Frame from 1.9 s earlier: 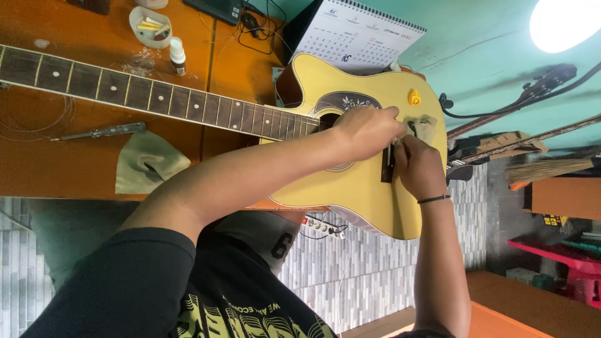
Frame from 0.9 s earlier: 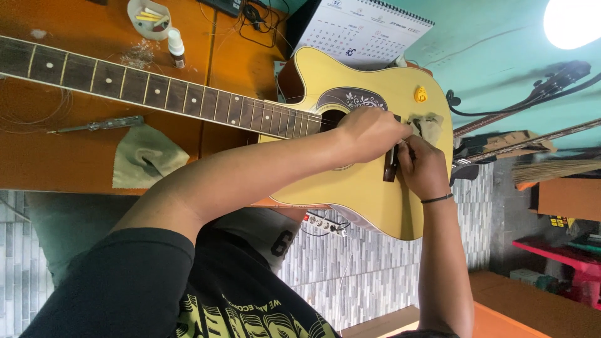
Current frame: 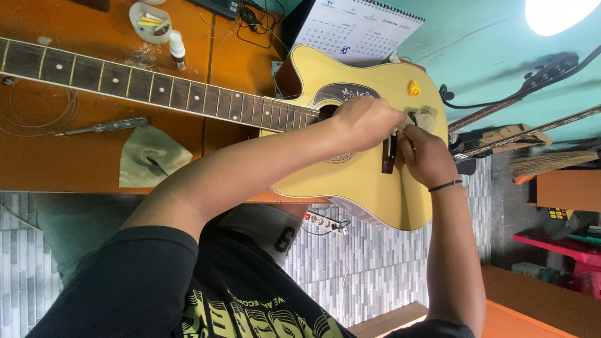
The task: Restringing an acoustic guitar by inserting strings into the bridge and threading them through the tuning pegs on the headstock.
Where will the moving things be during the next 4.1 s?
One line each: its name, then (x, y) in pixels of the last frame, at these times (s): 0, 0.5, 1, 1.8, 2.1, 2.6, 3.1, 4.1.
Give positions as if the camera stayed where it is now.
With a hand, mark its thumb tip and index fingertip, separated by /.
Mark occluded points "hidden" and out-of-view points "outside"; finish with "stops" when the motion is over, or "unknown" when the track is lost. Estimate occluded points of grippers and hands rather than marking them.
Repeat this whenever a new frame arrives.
thin steel guitar string: hidden hidden hidden hidden hidden (217, 67) (222, 71) (364, 137)
small white bridge pin: hidden hidden hidden hidden hidden (393, 130) (389, 141) hidden
left hand: (393, 126)/(388, 127) (306, 80)/(290, 95) (176, 138)/(171, 143) (159, 135)/(142, 143) (168, 112)/(159, 120) (177, 65)/(174, 74) (196, 71)/(178, 77) (358, 137)/(350, 137)
right hand: (404, 137)/(407, 144) (370, 126)/(370, 118) (195, 14)/(190, 7) (172, 32)/(181, 24) (231, 28)/(231, 26) (387, 144)/(395, 129) (392, 141)/(391, 136) (382, 157)/(387, 140)

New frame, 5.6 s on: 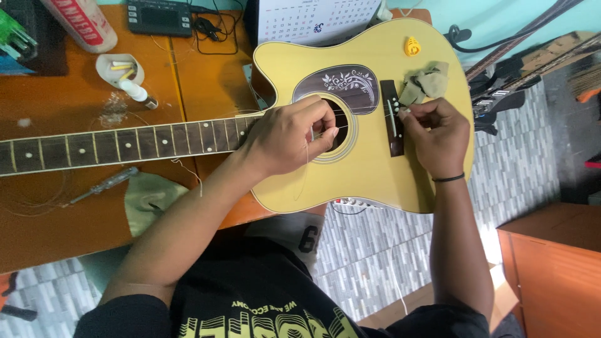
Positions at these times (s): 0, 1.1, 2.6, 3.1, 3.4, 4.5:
small crumpled olive cloth: (424, 82) (424, 82) (424, 82) (424, 82) (424, 82) (407, 117)
right hand: (402, 115)/(415, 111) (419, 109)/(417, 108) (413, 110)/(411, 107) (415, 113)/(413, 110) (406, 116)/(406, 110) (406, 118)/(410, 110)

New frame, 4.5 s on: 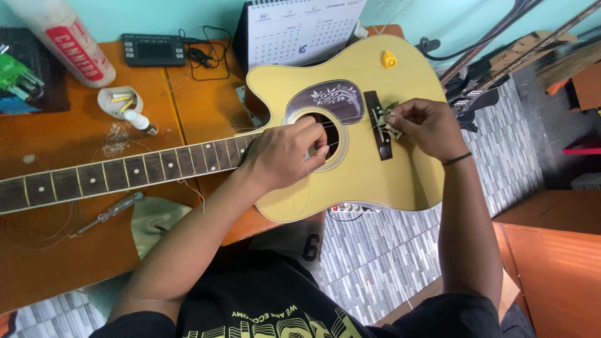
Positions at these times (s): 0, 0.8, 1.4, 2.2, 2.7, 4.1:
small crumpled olive cloth: (391, 122) (390, 122) (404, 106) stops
left hand: (327, 147)/(313, 151) (327, 147)/(315, 149) (324, 145)/(315, 146) (324, 142)/(311, 145) (324, 140)/(313, 143) (208, 176)/(210, 175)
right hand: (390, 123)/(393, 116) (390, 122)/(394, 118) (412, 103)/(418, 102) (383, 119)/(394, 126) (414, 101)/(416, 116) (118, 98)/(115, 94)

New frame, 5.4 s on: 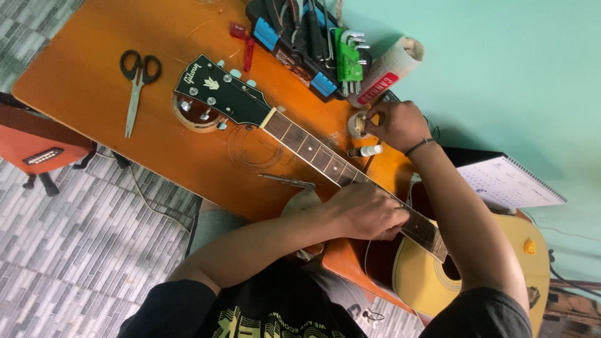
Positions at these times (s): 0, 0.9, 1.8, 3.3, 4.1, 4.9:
small crumpled olive cloth: (532, 297) (532, 297) (532, 297) (511, 288) hidden hidden
thin steel guitar string: hidden (441, 263) (440, 260) (439, 266) (459, 266) (446, 202)
small white bridge pin: (363, 119) (513, 288) (501, 283) hidden hidden hidden
left hand: (397, 226)/(389, 223) (470, 259)/(457, 255) (461, 254)/(450, 253) (456, 258)/(450, 257) (447, 263)/(432, 247) (402, 158)/(390, 172)
right hand: (365, 121)/(371, 118) (515, 292)/(524, 288) (505, 290)/(506, 288) (500, 289)/(517, 297) (488, 290)/(487, 312) (498, 251)/(490, 260)

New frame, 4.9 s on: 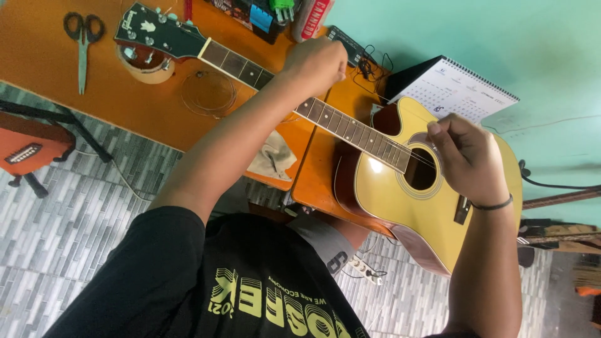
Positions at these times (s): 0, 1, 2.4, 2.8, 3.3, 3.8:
thin steel guitar string: (385, 99) (179, 63) (121, 2) outside outside (160, 12)
left hand: (344, 72)/(332, 86) (148, 49)/(153, 54) outside outside outside outside/(106, 12)
right hand: (434, 126)/(430, 139) (216, 56)/(221, 73) (153, 6)/outside (147, 6)/outside (175, 10)/(176, 5) (194, 28)/(196, 23)

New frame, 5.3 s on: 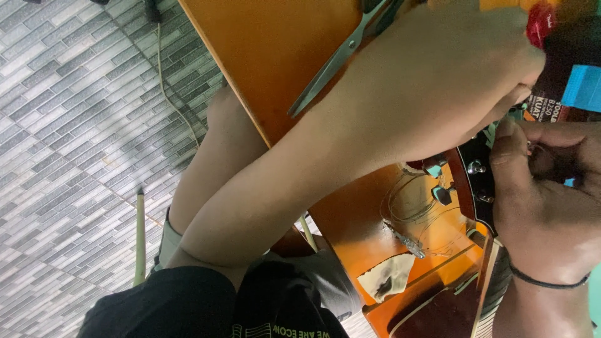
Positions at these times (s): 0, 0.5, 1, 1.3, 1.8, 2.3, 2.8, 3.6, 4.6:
thin steel guitar string: (521, 122) (526, 119) (526, 131) (524, 131) (519, 119) (520, 116) (518, 110) (516, 113) (520, 122)
left hand: (478, 70)/(472, 108) (529, 76)/(500, 99) (523, 75)/(510, 96) (531, 73)/(520, 92) (493, 62)/(566, 45) (523, 59)/(547, 44) (534, 59)/(561, 31) (518, 64)/(557, 50) (520, 79)/(566, 51)
right hand: (513, 124)/(517, 136) (514, 118)/(522, 127) (516, 143)/(523, 146) (516, 144)/(523, 149) (509, 137)/(526, 126) (515, 133)/(528, 134) (511, 124)/(513, 127) (514, 126)/(519, 123) (517, 124)/(516, 120)

